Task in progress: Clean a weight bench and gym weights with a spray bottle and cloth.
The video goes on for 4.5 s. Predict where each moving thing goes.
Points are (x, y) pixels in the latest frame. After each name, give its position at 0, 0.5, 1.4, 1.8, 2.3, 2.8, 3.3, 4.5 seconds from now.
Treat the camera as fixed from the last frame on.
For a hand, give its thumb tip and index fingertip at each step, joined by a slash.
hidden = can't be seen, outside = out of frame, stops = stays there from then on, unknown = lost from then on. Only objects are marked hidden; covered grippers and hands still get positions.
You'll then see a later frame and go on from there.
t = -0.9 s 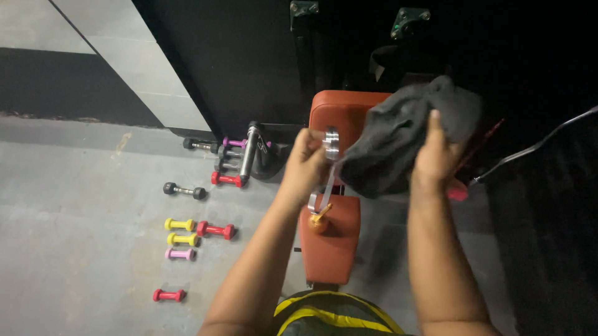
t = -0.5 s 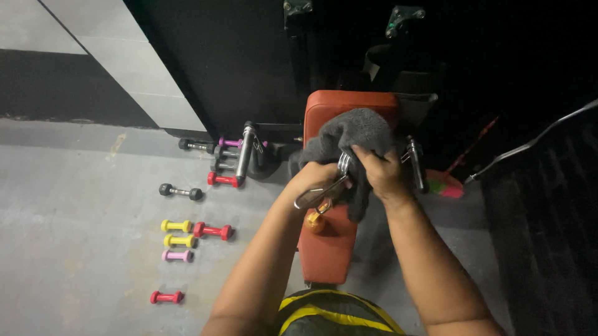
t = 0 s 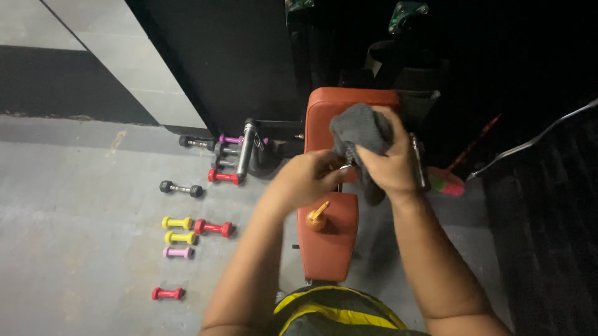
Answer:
chrome spring collar clip: (346, 166) (345, 138) (323, 121) (311, 127) (299, 131) (316, 152) (300, 138) (367, 148)
dark gray cloth: (363, 140) (378, 140) (355, 186) (339, 169) (379, 139) (347, 201) (352, 190) (394, 143)
left hand: (351, 177)/(345, 172) (340, 146)/(332, 166) (312, 130)/(320, 133) (324, 127)/(308, 101) (285, 118)/(298, 99) (310, 137)/(324, 113) (285, 121)/(308, 111) (364, 158)/(343, 155)
right hand: (358, 140)/(365, 113) (380, 147)/(377, 130) (352, 149)/(346, 139) (333, 162)/(340, 136) (389, 149)/(386, 141) (343, 162)/(335, 154) (350, 171)/(344, 163) (398, 140)/(388, 131)

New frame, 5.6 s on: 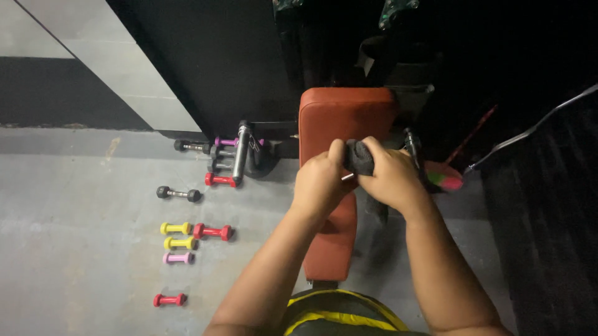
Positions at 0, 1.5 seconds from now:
chrome spring collar clip: (348, 174) (414, 205)
dark gray cloth: (363, 163) (407, 252)
left hand: (356, 178)/(340, 153) (393, 220)/(381, 194)
right hand: (359, 172)/(362, 148) (422, 231)/(431, 223)

